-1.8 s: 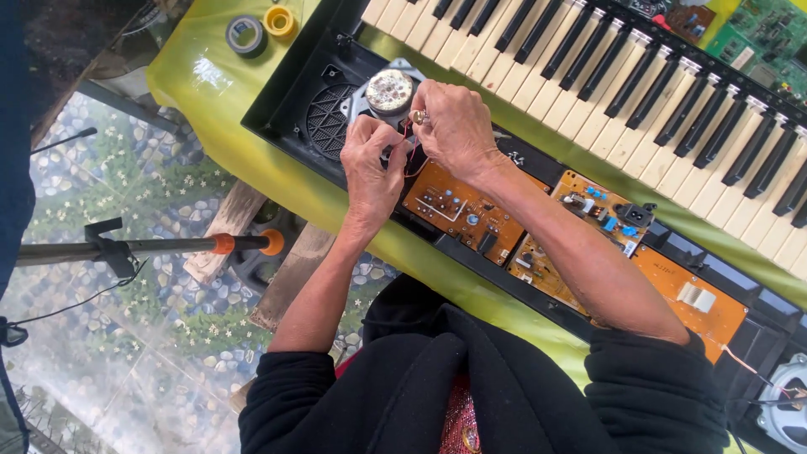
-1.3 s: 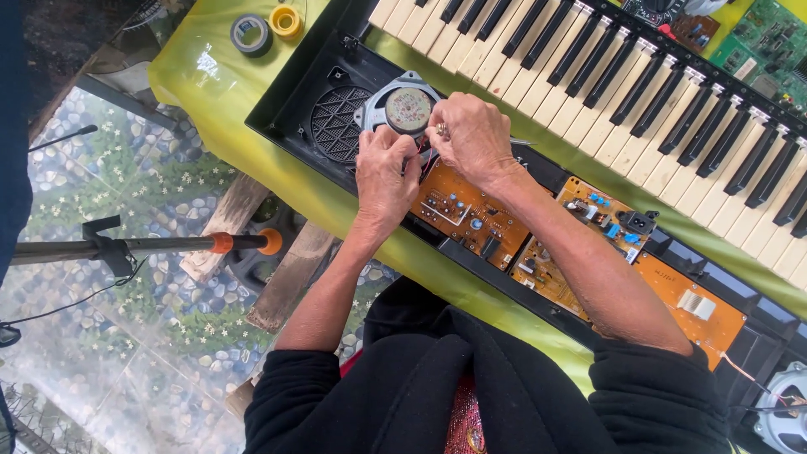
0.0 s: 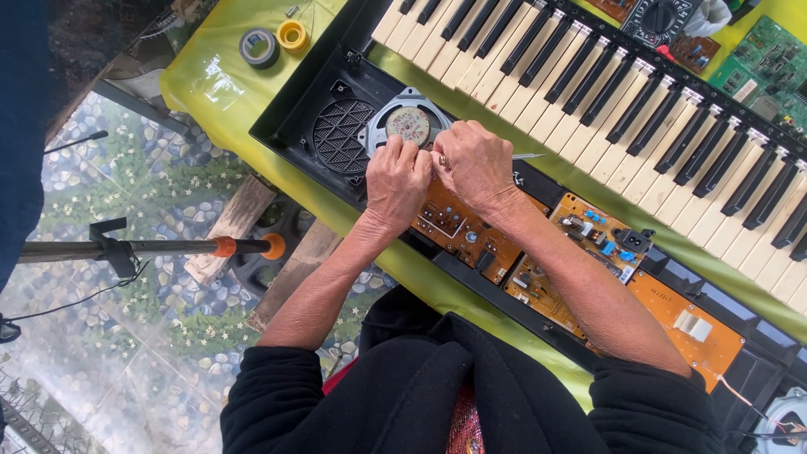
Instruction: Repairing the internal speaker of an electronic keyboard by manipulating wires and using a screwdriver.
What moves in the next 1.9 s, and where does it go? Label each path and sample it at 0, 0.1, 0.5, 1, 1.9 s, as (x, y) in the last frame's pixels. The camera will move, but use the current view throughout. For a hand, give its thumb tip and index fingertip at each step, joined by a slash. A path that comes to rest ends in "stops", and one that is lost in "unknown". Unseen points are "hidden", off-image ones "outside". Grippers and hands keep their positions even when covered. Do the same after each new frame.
thin silver metal tool: (522, 156) (523, 156) (516, 161) (516, 171) (520, 184)
right hand: (436, 154)/(447, 156) (437, 155)/(449, 157) (434, 157)/(439, 156) (441, 170)/(444, 163) (441, 190)/(443, 174)

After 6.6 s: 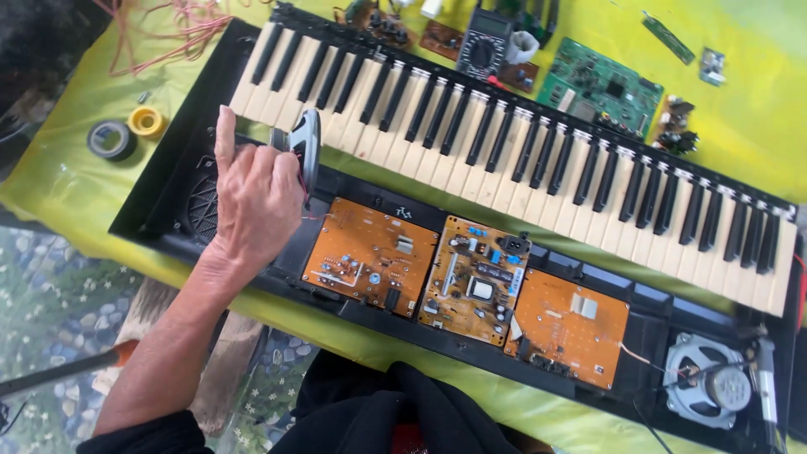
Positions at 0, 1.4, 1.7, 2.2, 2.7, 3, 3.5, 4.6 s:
round speaker with silver frame: (300, 151) (443, 248) (448, 251) (439, 241) (436, 234) stops
thin silver metal tool: hidden hidden hidden (521, 246) (494, 225) (492, 227) (509, 238) (517, 270)
left hand: (289, 160)/(290, 172) (422, 267)/(423, 268) (429, 266)/(427, 266) (425, 265)/(420, 264) (420, 263)/(413, 261) (417, 258)/(407, 257) (417, 258)/(412, 256) (410, 259)/(408, 264)

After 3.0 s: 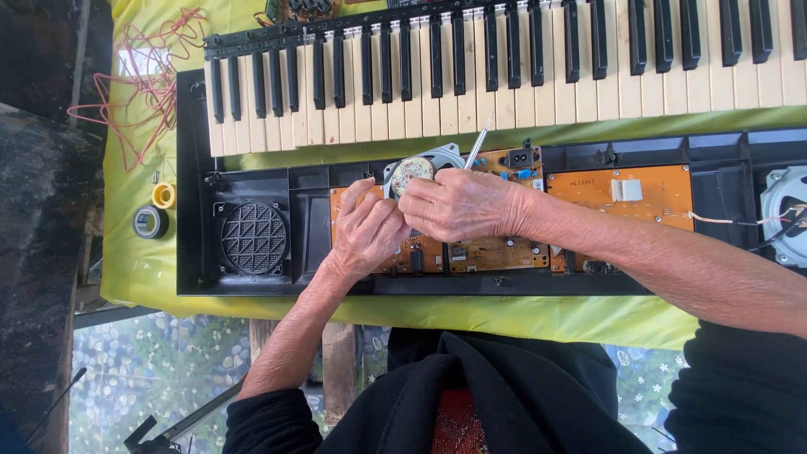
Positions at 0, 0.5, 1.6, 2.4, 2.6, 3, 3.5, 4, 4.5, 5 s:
round speaker with silver frame: (422, 178) (418, 180) (416, 181) (415, 182) (414, 180) (413, 195) (415, 193) (416, 196) (406, 186) (410, 180)
thin silver metal tool: (478, 145) (492, 149) (512, 177) (499, 160) (477, 146) (457, 136) (445, 134) (466, 140) (500, 159) (481, 181)
left hand: (410, 209)/(401, 212) (412, 209)/(405, 209) (405, 213)/(404, 218) (398, 218)/(398, 221) (397, 223)/(397, 228) (395, 226)/(397, 227) (397, 222)/(396, 222) (389, 215)/(392, 213) (391, 219)/(390, 219) (391, 212)/(391, 218)
right hand: (418, 221)/(418, 209) (419, 200)/(428, 200) (418, 202)/(430, 212) (407, 199)/(420, 202) (392, 197)/(407, 199) (386, 188)/(400, 193) (385, 189)/(394, 196) (386, 184)/(391, 189) (415, 202)/(422, 202) (401, 216)/(409, 216)

